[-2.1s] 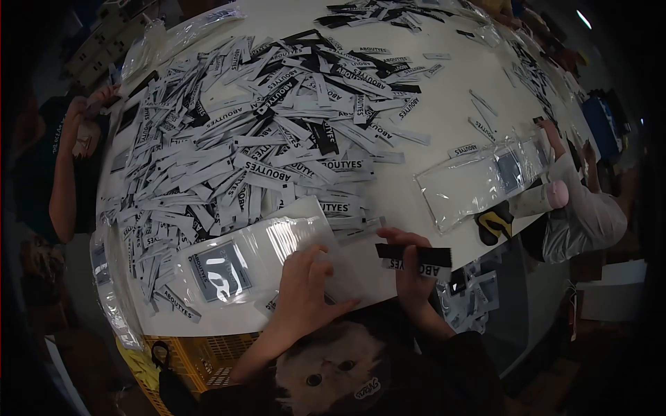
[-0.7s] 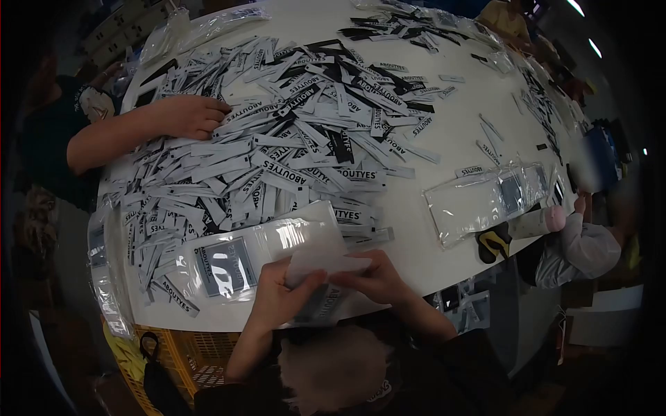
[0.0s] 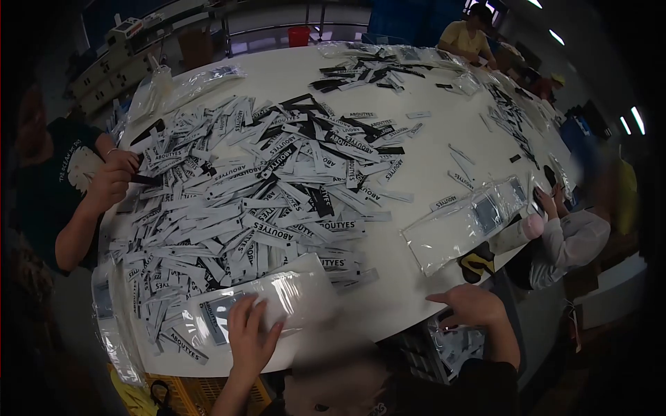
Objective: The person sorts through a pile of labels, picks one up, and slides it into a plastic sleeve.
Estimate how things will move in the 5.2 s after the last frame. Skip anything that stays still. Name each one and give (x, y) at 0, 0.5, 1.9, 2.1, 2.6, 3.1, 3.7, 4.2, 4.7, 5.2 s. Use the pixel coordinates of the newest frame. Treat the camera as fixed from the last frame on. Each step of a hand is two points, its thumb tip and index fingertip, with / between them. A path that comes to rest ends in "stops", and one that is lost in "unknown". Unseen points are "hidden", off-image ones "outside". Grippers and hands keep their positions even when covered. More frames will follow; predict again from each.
clear plastic sleeve: (260, 307) (260, 307) (246, 312) (257, 318) (269, 321) (274, 318) (321, 330) (316, 331) (330, 351) (329, 335)
black and white labels: hidden hidden (397, 239) (390, 266) (319, 319) (332, 318) (376, 296) (343, 313) (326, 366) (341, 344)
left hand: (278, 324)/(263, 304) (287, 331)/(268, 304) (257, 328)/(248, 309) (282, 330)/(275, 304) (291, 337)/(286, 327) (302, 342)/(288, 334) (343, 337)/(321, 319) (334, 329)/(303, 303) (326, 335)/(323, 330) (321, 325)/(319, 318)
right hand: (440, 323)/(433, 304) (314, 200)/(331, 189) (382, 239)/(381, 242) (370, 269)/(369, 275) (308, 341)/(298, 327) (322, 320)/(313, 306) (373, 294)/(366, 288) (341, 310)/(330, 300) (336, 331)/(337, 334) (334, 322)/(327, 318)

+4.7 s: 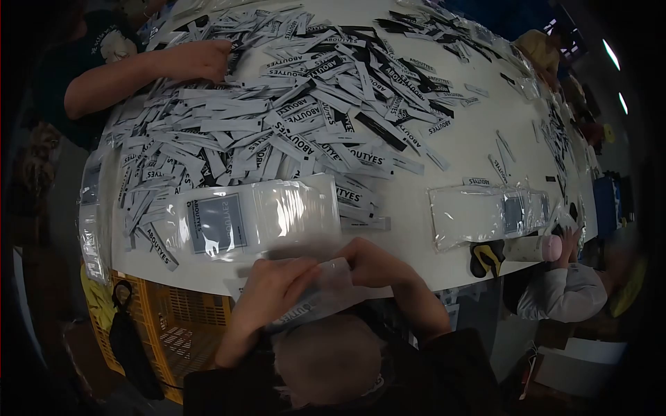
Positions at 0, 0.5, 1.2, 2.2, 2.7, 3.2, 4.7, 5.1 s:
clear plastic sleeve: (315, 293) (321, 273) hidden hidden hidden hidden hidden hidden
black and white labels: (304, 310) (332, 289) hidden hidden hidden hidden hidden hidden
clear plastic sleeve: hidden hidden (255, 219) (255, 219) (243, 222) (235, 228) (280, 277) (319, 264)
black and white labels: hidden hidden hidden (436, 234) (387, 241) (372, 270) (370, 277) (391, 252)
left hand: (317, 273)/(315, 266) (317, 258)/(317, 250) (269, 230)/(253, 210) (287, 237)/(259, 212) (286, 237)/(262, 227) (253, 259)/(249, 262) (316, 331)/(311, 314) (339, 287)/(323, 258)
right hand: (329, 272)/(329, 276) (333, 259)/(326, 252) (430, 251)/(430, 225) (423, 220)/(421, 222) (360, 231)/(358, 234) (334, 262)/(339, 262) (319, 303)/(331, 285) (383, 250)/(381, 240)

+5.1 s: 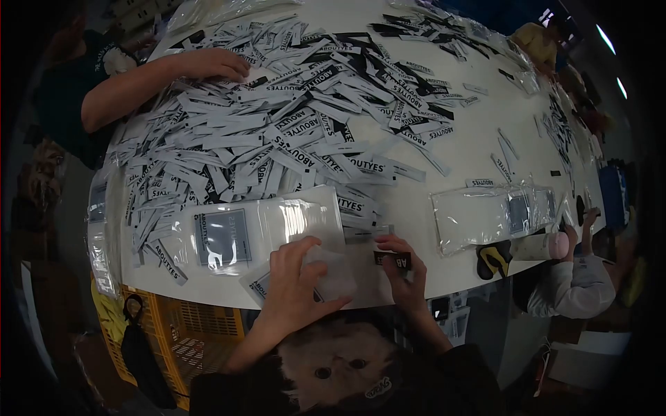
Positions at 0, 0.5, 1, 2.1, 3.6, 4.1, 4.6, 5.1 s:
clear plastic sleeve: (323, 276) (319, 286) (317, 304) hidden hidden hidden hidden hidden
black and white labels: (393, 261) (369, 270) (310, 316) hidden hidden hidden hidden hidden
clear plastic sleeve: hidden hidden hidden (258, 232) (243, 234) (246, 237) (236, 274) (277, 292)
black and white labels: hidden hidden hidden hidden (437, 233) (314, 252) (287, 299) (385, 283)
left hand: (343, 298)/(325, 270) (327, 286)/(314, 257) (319, 290)/(315, 283) (285, 260)/(280, 244) (252, 248)/(254, 230) (286, 286)/(293, 257) (286, 283)/(282, 274) (349, 327)/(345, 292)
right hand: (385, 259)/(383, 249) (350, 272)/(335, 250) (333, 292)/(328, 282) (445, 305)/(437, 285) (425, 217)/(418, 225) (306, 259)/(313, 263) (291, 290)/(275, 253) (344, 293)/(349, 286)

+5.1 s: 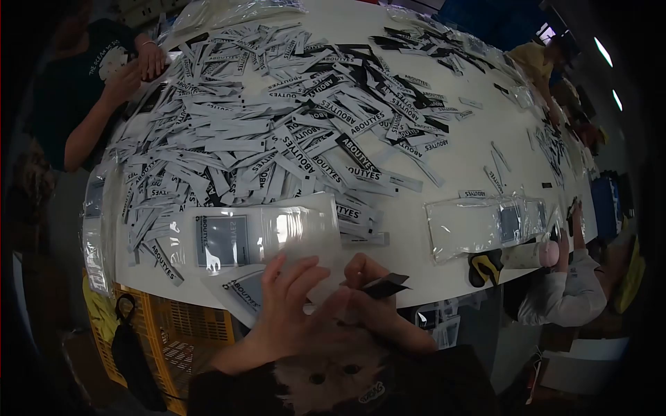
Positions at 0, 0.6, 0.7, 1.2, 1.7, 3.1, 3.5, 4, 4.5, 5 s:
clear plastic sleeve: (281, 291) (305, 277) (316, 277) (320, 299) (330, 296) hidden hidden hidden hidden hidden
black and white labels: (383, 286) (368, 273) (360, 274) (317, 311) (336, 307) hidden hidden hidden hidden hidden
clear plastic sleeve: hidden hidden hidden hidden hidden (225, 240) (254, 253) (272, 263) (275, 258) (322, 278)
black and white labels: hidden hidden hidden hidden hidden (445, 192) (429, 261) (345, 259) (350, 253) (407, 254)
left hand: (348, 328)/(346, 292) (350, 304)/(338, 272) (343, 285)/(324, 260) (316, 281)/(314, 276) (325, 287)/(322, 278) (241, 249)/(236, 264) (279, 249)/(278, 268) (326, 278)/(302, 286) (301, 281)/(297, 283) (353, 300)/(342, 266)
right hand: (344, 294)/(349, 288) (371, 264)/(360, 259) (346, 269)/(340, 262) (331, 288)/(327, 287) (338, 290)/(334, 285) (429, 192)/(425, 193) (411, 238)/(407, 238) (315, 273)/(314, 259) (326, 262)/(324, 242) (396, 256)/(382, 243)

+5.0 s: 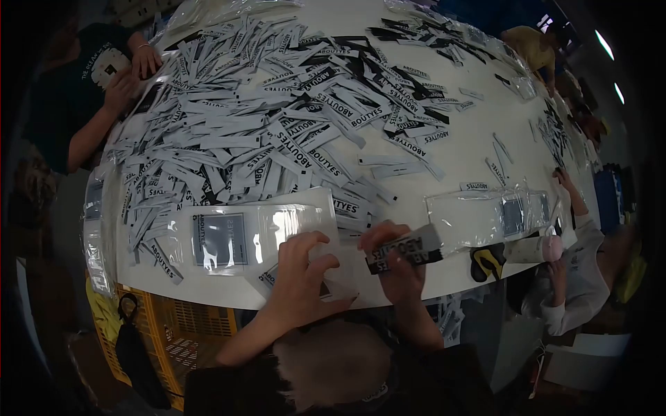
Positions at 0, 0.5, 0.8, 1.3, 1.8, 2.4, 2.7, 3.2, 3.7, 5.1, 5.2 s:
clear plastic sleeve: (317, 276) (313, 283) (307, 277) (317, 271) (353, 274) hidden hidden hidden hidden hidden hidden
black and white labels: (404, 251) (370, 259) (316, 277) (315, 288) (357, 285) hidden hidden hidden hidden hidden hidden
clear plastic sleeve: hidden hidden hidden hidden hidden (256, 237) (256, 237) (240, 236) (218, 229) (254, 261) (258, 257)
black and white labels: hidden hidden hidden hidden hidden hidden hidden (448, 206) (419, 247) (319, 281) (317, 284)
left hand: (350, 297)/(338, 263) (317, 277)/(302, 250) (293, 263)/(294, 259) (309, 273)/(307, 268) (348, 267)/(346, 266) (290, 249)/(269, 227) (282, 252)/(262, 239) (272, 234)/(250, 231) (243, 236)/(237, 247) (315, 279)/(309, 274) (311, 279)/(301, 274)
right hand: (392, 253)/(378, 240) (346, 263)/(332, 236) (341, 263)/(339, 247) (349, 263)/(338, 259) (367, 264)/(364, 254) (404, 147)/(404, 132) (393, 134)/(393, 123) (440, 189)/(443, 192) (406, 237)/(406, 234) (320, 279)/(306, 256) (320, 274)/(309, 253)

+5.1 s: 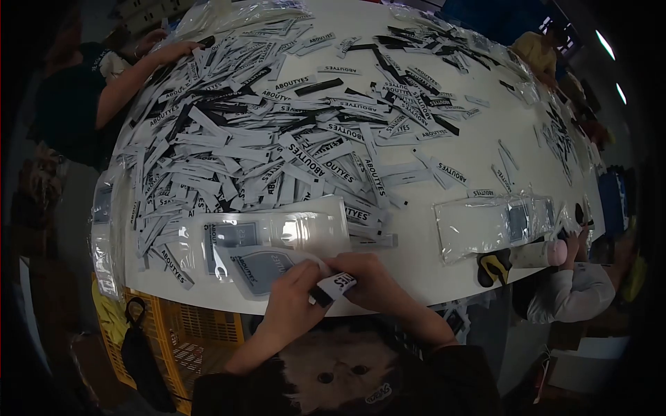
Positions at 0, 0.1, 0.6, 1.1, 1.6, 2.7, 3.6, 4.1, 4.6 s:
clear plastic sleeve: (268, 268) (272, 265) (328, 281) (329, 278) (338, 296) (372, 290) (390, 303) hidden hidden
black and white labels: (332, 288) (331, 291) (399, 256) (384, 259) (340, 298) (378, 297) (394, 313) hidden hidden
left hand: (329, 286)/(323, 281) (324, 285)/(315, 281) (371, 312)/(352, 287) (358, 290)/(333, 257) (321, 282)/(323, 275) (362, 274)/(359, 282) (387, 283)/(381, 280) (283, 262)/(275, 242) (295, 259)/(271, 241)
right hand: (333, 286)/(320, 263) (333, 281)/(323, 261) (361, 280)/(366, 264) (356, 266)/(344, 251) (371, 290)/(359, 285) (399, 262)/(420, 272) (399, 286)/(399, 277) (468, 313)/(465, 274) (433, 127)/(437, 119)

